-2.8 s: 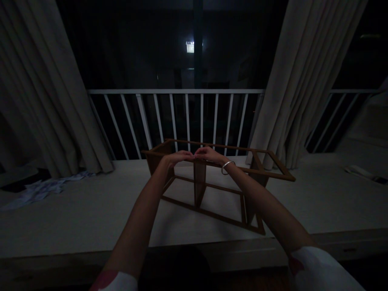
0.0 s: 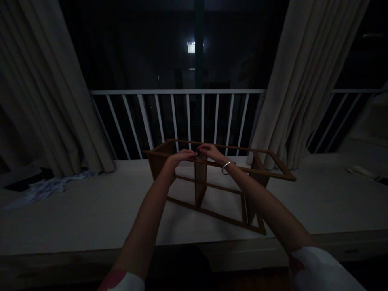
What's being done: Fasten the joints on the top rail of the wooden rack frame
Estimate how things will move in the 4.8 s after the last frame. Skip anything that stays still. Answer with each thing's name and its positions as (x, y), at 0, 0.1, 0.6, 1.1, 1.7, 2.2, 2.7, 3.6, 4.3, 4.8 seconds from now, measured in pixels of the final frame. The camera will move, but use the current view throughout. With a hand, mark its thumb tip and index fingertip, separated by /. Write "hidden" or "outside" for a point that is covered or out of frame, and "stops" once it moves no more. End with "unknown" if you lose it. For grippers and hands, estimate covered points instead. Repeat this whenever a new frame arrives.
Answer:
right hand: (201, 150)/(198, 149) (200, 151)/(197, 150) (200, 151)/(200, 152) (199, 152)/(203, 154) (199, 152)/(203, 155) (198, 152)/(203, 157) (199, 154)/(203, 158) (199, 156)/(200, 159) (199, 157)/(199, 160) (199, 157)/(197, 160)

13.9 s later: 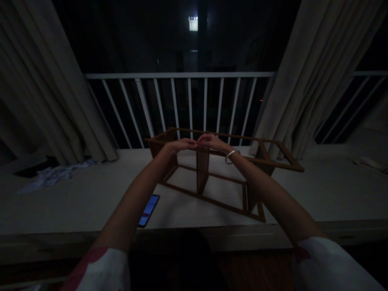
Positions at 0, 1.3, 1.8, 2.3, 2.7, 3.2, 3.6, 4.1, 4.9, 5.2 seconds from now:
left hand: (198, 147)/(200, 148) (197, 147)/(199, 148) (195, 144)/(197, 147) (196, 145)/(198, 147) (195, 144)/(197, 147) (196, 144)/(197, 144) (198, 142)/(194, 140) (198, 143)/(194, 141) (198, 143)/(197, 143) (199, 143)/(198, 144)

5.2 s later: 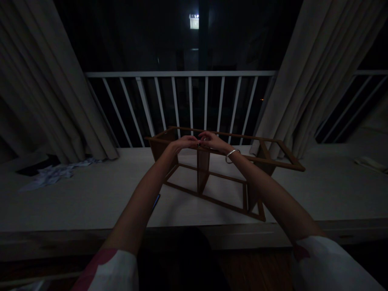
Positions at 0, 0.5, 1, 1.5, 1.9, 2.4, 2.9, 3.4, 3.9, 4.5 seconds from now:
right hand: (201, 143)/(199, 138) (202, 142)/(201, 140) (202, 141)/(201, 140) (201, 140)/(206, 142) (200, 140)/(206, 144) (200, 141)/(205, 146) (201, 144)/(204, 148) (200, 144)/(206, 148) (200, 144)/(203, 148) (201, 145)/(201, 149)

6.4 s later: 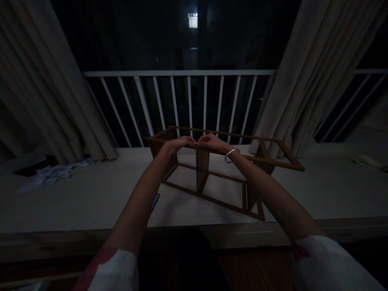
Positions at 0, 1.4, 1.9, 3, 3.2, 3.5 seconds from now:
right hand: (199, 144)/(198, 145) (199, 144)/(197, 139) (198, 144)/(199, 140) (199, 144)/(206, 144) stops

